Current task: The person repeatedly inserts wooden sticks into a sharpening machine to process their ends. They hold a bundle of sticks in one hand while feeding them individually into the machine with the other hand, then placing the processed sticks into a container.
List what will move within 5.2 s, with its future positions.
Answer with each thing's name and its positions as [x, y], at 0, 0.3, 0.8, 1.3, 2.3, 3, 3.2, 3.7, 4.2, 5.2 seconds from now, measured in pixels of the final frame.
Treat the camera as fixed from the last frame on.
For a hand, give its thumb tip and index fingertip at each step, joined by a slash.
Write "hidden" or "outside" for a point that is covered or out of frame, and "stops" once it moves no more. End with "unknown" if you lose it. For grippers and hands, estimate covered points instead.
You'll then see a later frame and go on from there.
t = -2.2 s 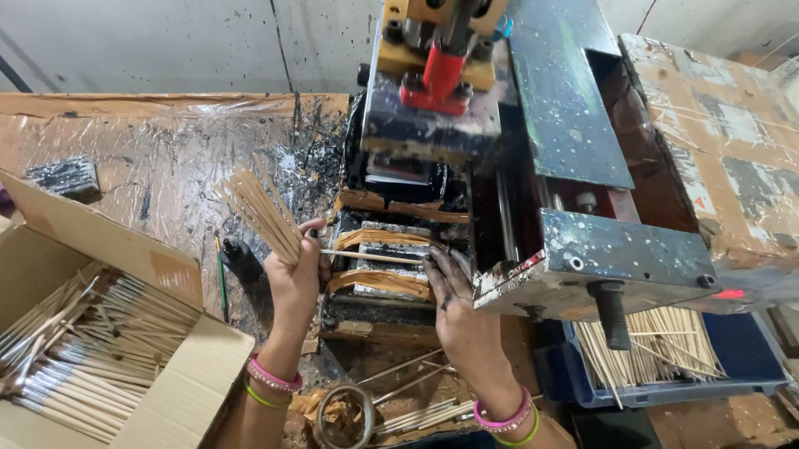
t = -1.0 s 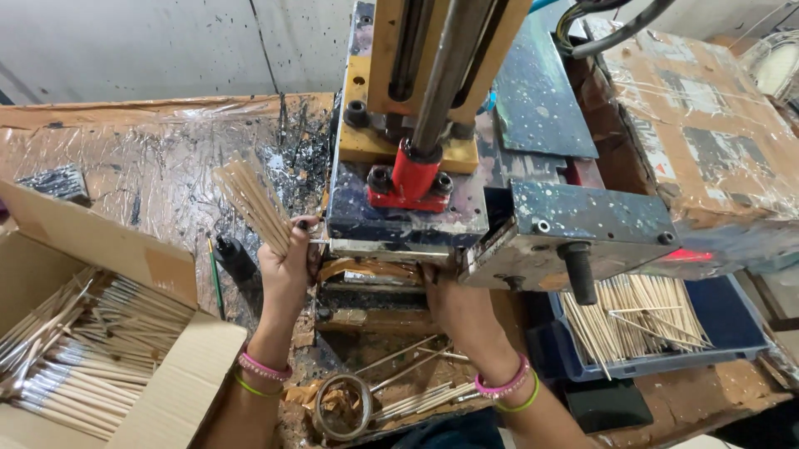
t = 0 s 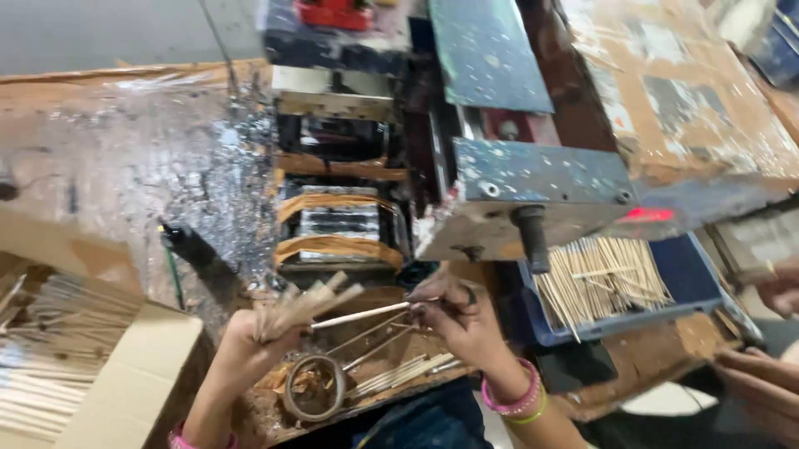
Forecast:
bundle of wooden brush sticks: [293, 312] [168, 198] [208, 186] [194, 311] [198, 185] [224, 295] [217, 333] [210, 232] [204, 189] [320, 388]
wooden brush stick: [362, 314] [292, 225] [418, 256] [529, 283] hidden hidden hidden hidden hidden hidden
wooden brush stick: hidden hidden hidden [232, 257] [313, 214] [415, 256] [529, 288] hidden hidden hidden
wooden brush stick: hidden hidden hidden hidden hidden hidden hidden [322, 261] [314, 219] hidden
left hand: [302, 337]/[309, 322] [225, 215]/[230, 241] [258, 209]/[259, 232] [238, 316]/[245, 306] [250, 211]/[253, 236] [237, 300]/[235, 279] [226, 324]/[230, 315] [245, 252]/[257, 273] [247, 210]/[261, 237] [298, 372]/[314, 347]
right hand: [420, 306]/[413, 300] [363, 242]/[334, 221] [385, 234]/[393, 232] [522, 280]/[530, 270] [380, 236]/[365, 216] [461, 276]/[460, 265] [529, 305]/[538, 292] [389, 272]/[379, 263] [379, 233]/[367, 217] [415, 330]/[407, 296]

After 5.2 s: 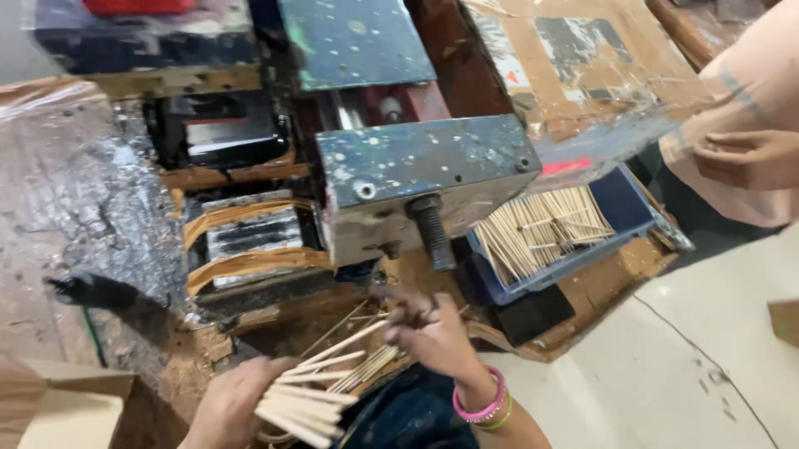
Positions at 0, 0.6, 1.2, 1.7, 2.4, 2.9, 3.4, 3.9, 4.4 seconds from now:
bundle of wooden brush sticks: [300, 402] [156, 200] [152, 201] [346, 334] [134, 190] [130, 212] [250, 339] [119, 240] [144, 197]
wooden brush stick: [343, 344] [277, 225] [268, 218] hidden hidden hidden hidden hidden hidden
wooden brush stick: hidden hidden hidden hidden [263, 213] [263, 229] [520, 271] hidden hidden
wooden brush stick: hidden hidden hidden hidden hidden hidden [279, 320] [254, 251] [268, 219]
left hand: [274, 389]/[289, 361] [210, 222]/[219, 237] [204, 232]/[206, 214] [321, 355]/[325, 336] [196, 218]/[207, 239] [189, 234]/[208, 257] [254, 351]/[260, 340] [177, 255]/[200, 278] [197, 220]/[209, 243]
right hand: [390, 332]/[378, 298] [356, 237]/[334, 214] [369, 235]/[364, 217] unknown

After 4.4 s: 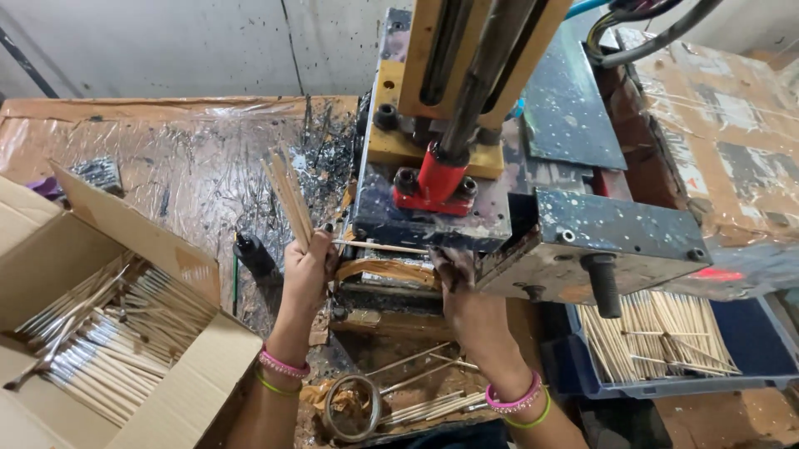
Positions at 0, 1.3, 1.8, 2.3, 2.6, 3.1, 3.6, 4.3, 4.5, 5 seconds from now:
bundle of wooden brush sticks: [291, 203] [281, 250] [300, 201] [268, 256] [295, 328] [331, 289] [307, 191] [280, 311] [255, 388] [282, 248]
wooden brush stick: hidden [373, 291] [386, 246] [395, 294] [619, 363] hidden hidden hidden hidden hidden
wooden brush stick: hidden hidden hidden hidden [340, 312] [398, 323] [387, 236] [600, 363] hidden hidden
left hand: [323, 232]/[326, 254] [305, 281]/[316, 297] [333, 229]/[336, 251] [300, 264]/[318, 258] [315, 341]/[325, 334] [332, 311]/[339, 320] [327, 220]/[335, 245] [278, 320]/[288, 306] [282, 355]/[290, 346] [312, 270]/[324, 291]
right hand: [445, 269]/[436, 253] [446, 308]/[434, 292] [449, 272]/[438, 255] [462, 300]/[460, 288] [611, 376]/[623, 365] [469, 329]/[464, 322] [453, 269]/[439, 246] [588, 357]/[591, 353] [583, 378]/[597, 362] [452, 300]/[440, 283]

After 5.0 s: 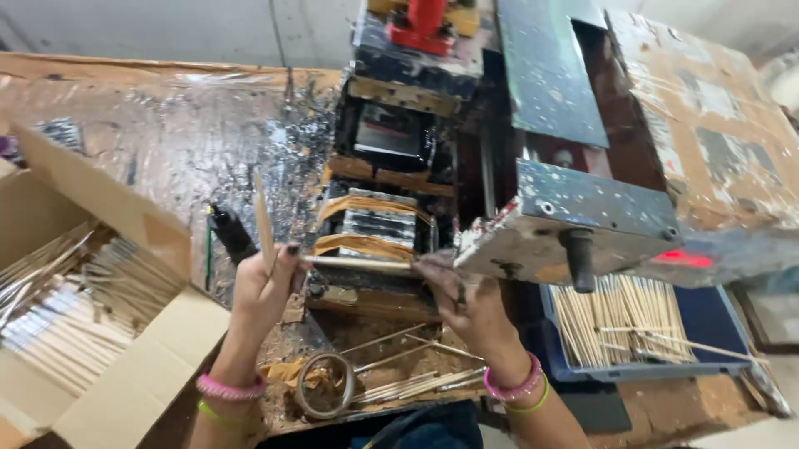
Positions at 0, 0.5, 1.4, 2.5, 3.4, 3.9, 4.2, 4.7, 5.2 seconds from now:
bundle of wooden brush sticks: [263, 224] [275, 174] [367, 323] [294, 165] [361, 289] [287, 168] [294, 168] [268, 211] hidden
wooden brush stick: [357, 262] [363, 222] hidden hidden hidden hidden hidden hidden hidden
wooden brush stick: hidden hidden [407, 324] [371, 220] hidden hidden hidden hidden hidden
wooden brush stick: hidden hidden hidden hidden [408, 315] [371, 217] [373, 221] [410, 279] hidden
left hand: [294, 248]/[305, 270] [311, 202]/[316, 228] [360, 330]/[366, 324] [315, 199]/[321, 218] [351, 317]/[353, 331] [313, 200]/[320, 224] [317, 201]/[321, 226] [279, 259]/[286, 238] [399, 348]/[410, 334]
right hand: [434, 282]/[422, 265] [434, 253]/[425, 238] [531, 342]/[554, 333] [437, 239]/[446, 230] [459, 322]/[459, 311] [436, 254]/[416, 223] [436, 248]/[434, 239] [475, 295]/[473, 279] [488, 340]/[484, 336]

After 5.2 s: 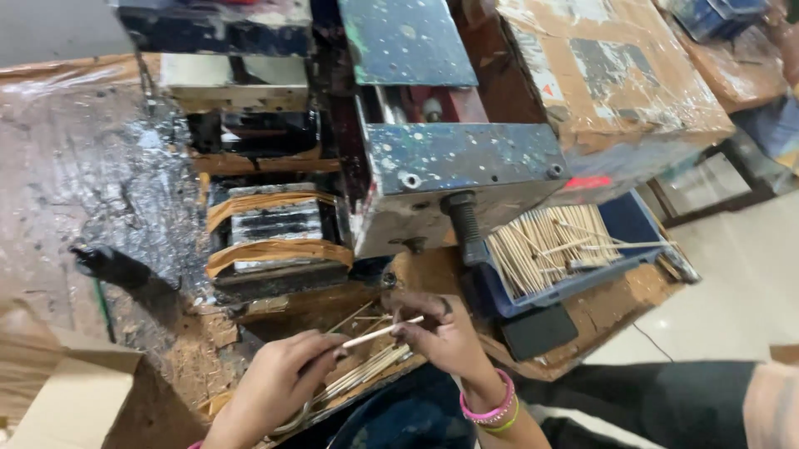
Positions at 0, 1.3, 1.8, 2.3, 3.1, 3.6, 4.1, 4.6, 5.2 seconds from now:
thick bundle of wooden brush sticks: hidden hidden outside outside [202, 371] [254, 369] [157, 339] [78, 248] [98, 200]
wooden brush stick: hidden hidden hidden hidden hidden hidden [293, 333] [244, 259] [256, 225]
left hand: [328, 352]/[336, 332] outside outside outside [240, 392]/[219, 362] [230, 407]/[221, 373] [223, 376]/[217, 347] [167, 277]/[159, 266] [182, 234]/[179, 229]
right hand: [412, 314]/[409, 311] [397, 244]/[410, 232] unknown

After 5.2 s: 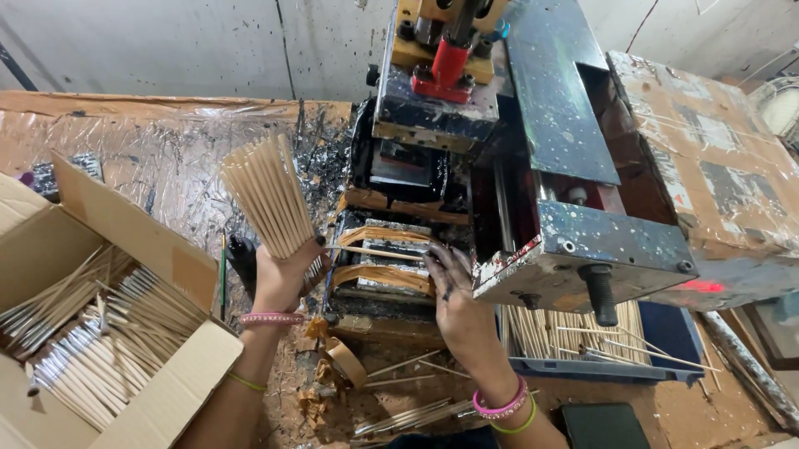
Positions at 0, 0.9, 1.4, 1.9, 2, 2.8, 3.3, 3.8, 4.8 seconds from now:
thick bundle of wooden brush sticks: [271, 202] [280, 201] [211, 239] [290, 361] [340, 405] [271, 268] [272, 194] [287, 194] [265, 206]
wooden brush stick: [375, 252] [378, 256] [385, 308] [578, 327] [578, 327] hidden hidden hidden hidden
wooden brush stick: hidden hidden hidden hidden hidden [398, 316] [381, 249] [386, 254] [373, 252]
left hand: [319, 244]/[315, 239] [316, 245]/[314, 238] [278, 265]/[278, 255] [306, 430]/[318, 380] [336, 430]/[344, 380] [332, 306]/[327, 292] [317, 239]/[317, 233] [321, 242]/[324, 235] [317, 256]/[316, 249]
right hand: [447, 292]/[427, 258] [440, 285]/[434, 268] [488, 322]/[484, 310] [537, 376]/[553, 352] [463, 381]/[465, 341] [472, 332]/[470, 323] [445, 289]/[437, 263] [445, 284]/[436, 260] [437, 279]/[449, 281]

